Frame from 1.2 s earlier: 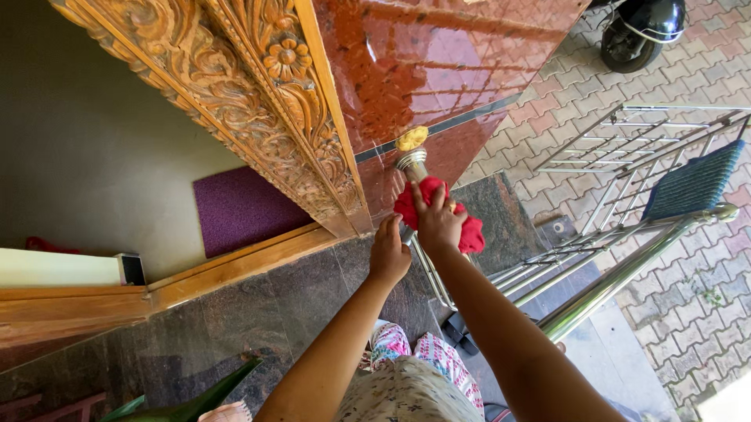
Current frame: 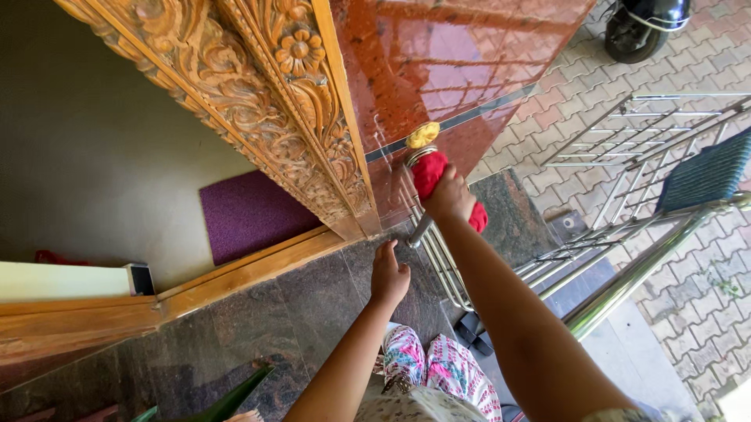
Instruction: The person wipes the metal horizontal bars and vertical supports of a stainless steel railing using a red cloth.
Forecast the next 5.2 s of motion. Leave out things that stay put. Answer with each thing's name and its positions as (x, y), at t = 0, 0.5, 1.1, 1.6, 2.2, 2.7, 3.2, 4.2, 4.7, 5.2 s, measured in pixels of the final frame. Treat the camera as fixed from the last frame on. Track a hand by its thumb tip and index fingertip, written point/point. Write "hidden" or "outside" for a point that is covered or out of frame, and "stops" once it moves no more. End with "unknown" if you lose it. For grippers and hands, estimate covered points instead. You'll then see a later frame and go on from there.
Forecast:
red cloth: (444, 188) (466, 265) (466, 233) (444, 235) (448, 253) (447, 240) (448, 242) (434, 235) (445, 241) (425, 243)
left hand: (402, 265)/(393, 240) (433, 268)/(422, 257) (475, 230)/(456, 212) (420, 212)/(437, 209) (446, 251)/(439, 234) (460, 249)/(446, 222) (453, 230)/(449, 221) (441, 263)/(430, 217) (453, 232)/(442, 213) (425, 237)/(415, 228)
right hand: (426, 194)/(451, 172) (453, 280)/(481, 244) (482, 222)/(469, 219) (472, 230)/(467, 231) (477, 231)/(475, 228) (458, 281)/(485, 264) (453, 272)/(479, 259) (455, 266)/(483, 257) stops

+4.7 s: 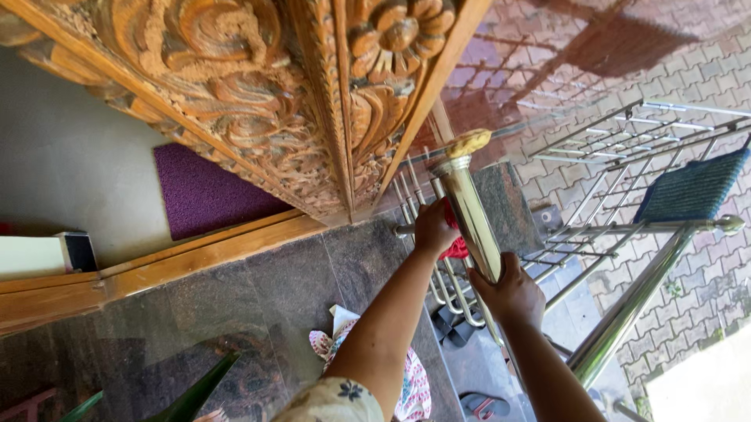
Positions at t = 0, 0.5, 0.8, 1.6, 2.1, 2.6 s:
red cloth: (454, 237) (432, 238) (443, 231) (434, 211) (438, 217) (421, 210)
left hand: (463, 228)/(453, 206) (433, 231)/(421, 220) (445, 202)/(427, 214) (437, 187)/(436, 203) (442, 184)/(436, 193) (420, 204)/(408, 199)

